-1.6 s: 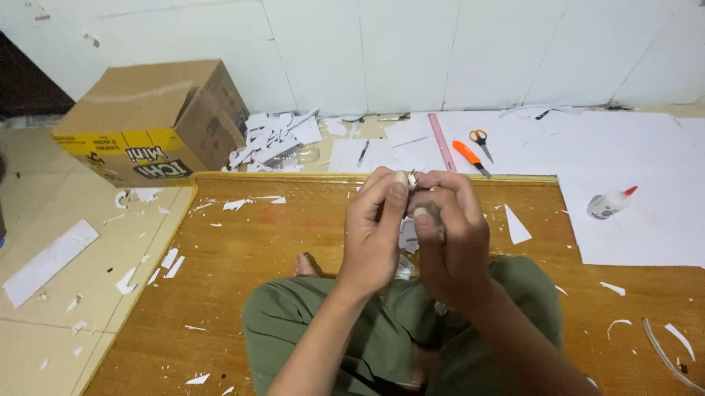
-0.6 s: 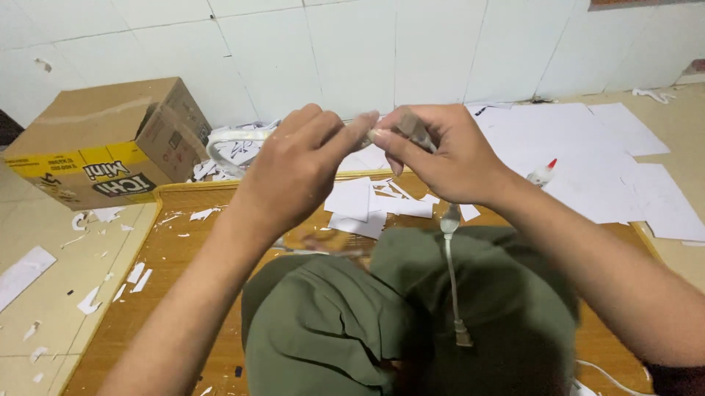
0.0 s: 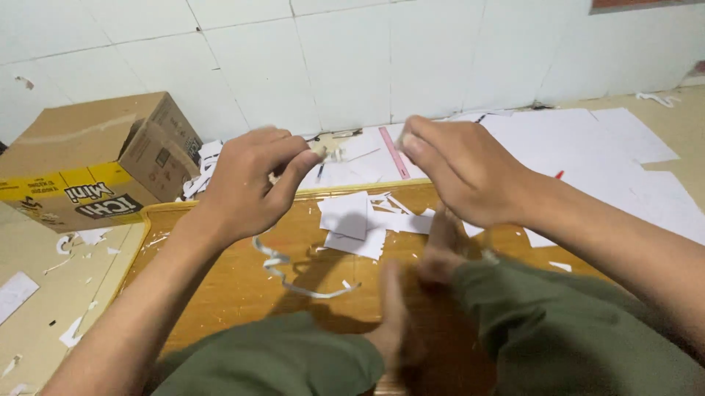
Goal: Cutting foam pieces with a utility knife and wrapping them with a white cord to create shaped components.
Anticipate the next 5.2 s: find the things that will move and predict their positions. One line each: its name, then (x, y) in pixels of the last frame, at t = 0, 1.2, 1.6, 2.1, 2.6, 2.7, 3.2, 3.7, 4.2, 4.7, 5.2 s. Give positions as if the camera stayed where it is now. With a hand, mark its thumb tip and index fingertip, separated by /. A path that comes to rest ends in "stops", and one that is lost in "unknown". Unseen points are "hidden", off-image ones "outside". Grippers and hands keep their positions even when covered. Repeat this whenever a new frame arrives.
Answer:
white LED strip: (271, 260) (296, 175) (296, 177) (299, 177) (302, 175) (301, 175) (303, 174) (302, 171) (305, 172) (297, 170) (300, 180)
white power cord with clear connector: (488, 253) (364, 172) (358, 178) (359, 176) (359, 174) (359, 173) (360, 176) (362, 174) (363, 174) (364, 170) (367, 179)
left hand: (311, 156)/(299, 174) (317, 167)/(307, 187) (318, 165)/(309, 189) (321, 166)/(312, 190) (323, 167)/(311, 191) (323, 167)/(311, 191) (326, 165)/(313, 195) (325, 159)/(314, 189) (328, 162)/(314, 193) (319, 161)/(310, 183) (323, 170)/(312, 195)
right hand: (410, 145)/(420, 170) (376, 170)/(385, 175) (375, 172)/(379, 174) (369, 170)/(376, 178) (369, 169)/(375, 174) (367, 167)/(374, 172) (369, 170)/(377, 172) (373, 167)/(382, 172) (370, 166)/(380, 164) (374, 188)/(369, 160) (373, 194)/(364, 168)

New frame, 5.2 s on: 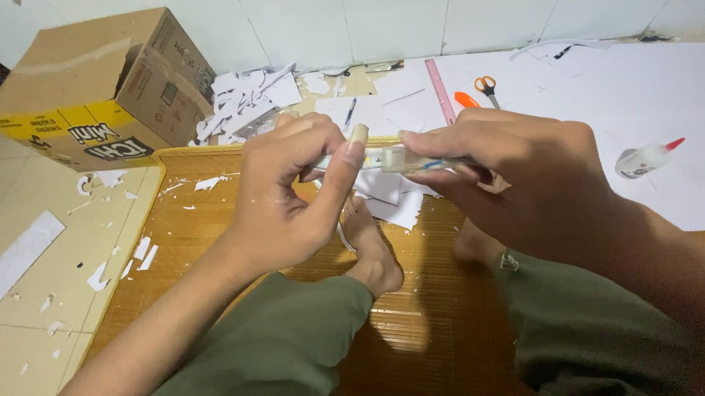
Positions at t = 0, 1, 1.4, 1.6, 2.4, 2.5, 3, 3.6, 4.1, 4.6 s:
white LED strip: (323, 164) (308, 182) (305, 184) (336, 214) (341, 204) (343, 204) (352, 199) (339, 226) (343, 239) (344, 176)
white power cord with clear connector: (416, 162) (410, 162) (410, 161) (411, 160) (411, 156) (411, 150) (416, 158) (405, 162) (409, 169) (414, 181)
left hand: (355, 150)/(338, 185) (350, 144)/(334, 187) (351, 142)/(339, 189) (352, 141)/(350, 187) (348, 146)/(370, 178) (349, 144)/(367, 179) (353, 143)/(353, 188) (359, 148)/(354, 184) (369, 157)/(358, 197) (390, 172)/(391, 192)
right hand: (423, 184)/(414, 146) (419, 178)/(408, 148) (414, 184)/(407, 150) (410, 182)/(408, 149) (406, 174)/(415, 139) (409, 173)/(419, 141) (424, 188)/(421, 153) (414, 182)/(409, 157) (416, 194)/(411, 171) (412, 196)/(407, 182)

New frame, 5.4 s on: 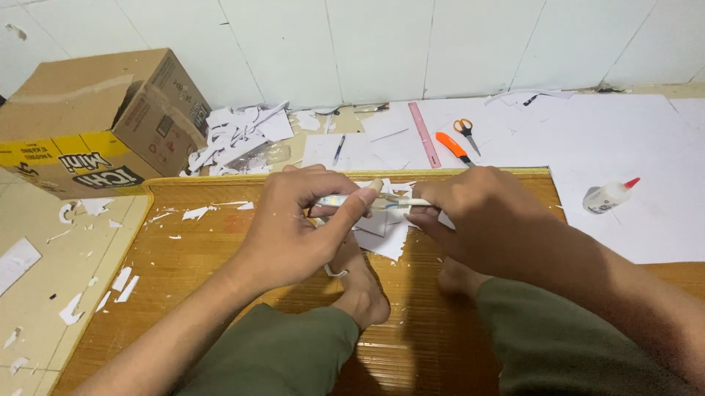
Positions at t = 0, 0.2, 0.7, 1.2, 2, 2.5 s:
white LED strip: (332, 201) (335, 202) (363, 195) (337, 195) (338, 192) (257, 86)
white power cord with clear connector: (398, 204) (398, 202) (420, 203) (458, 278) (447, 274) (492, 257)
left hand: (368, 199)/(364, 212) (370, 198)/(366, 214) (398, 188)/(392, 214) (368, 167)/(364, 162) (344, 233)/(352, 224) (263, 122)/(274, 146)
right hand: (419, 216)/(426, 207) (415, 220)/(420, 208) (381, 237)/(391, 228) (398, 206)/(388, 221) (432, 168)/(422, 168) (547, 52)/(520, 81)

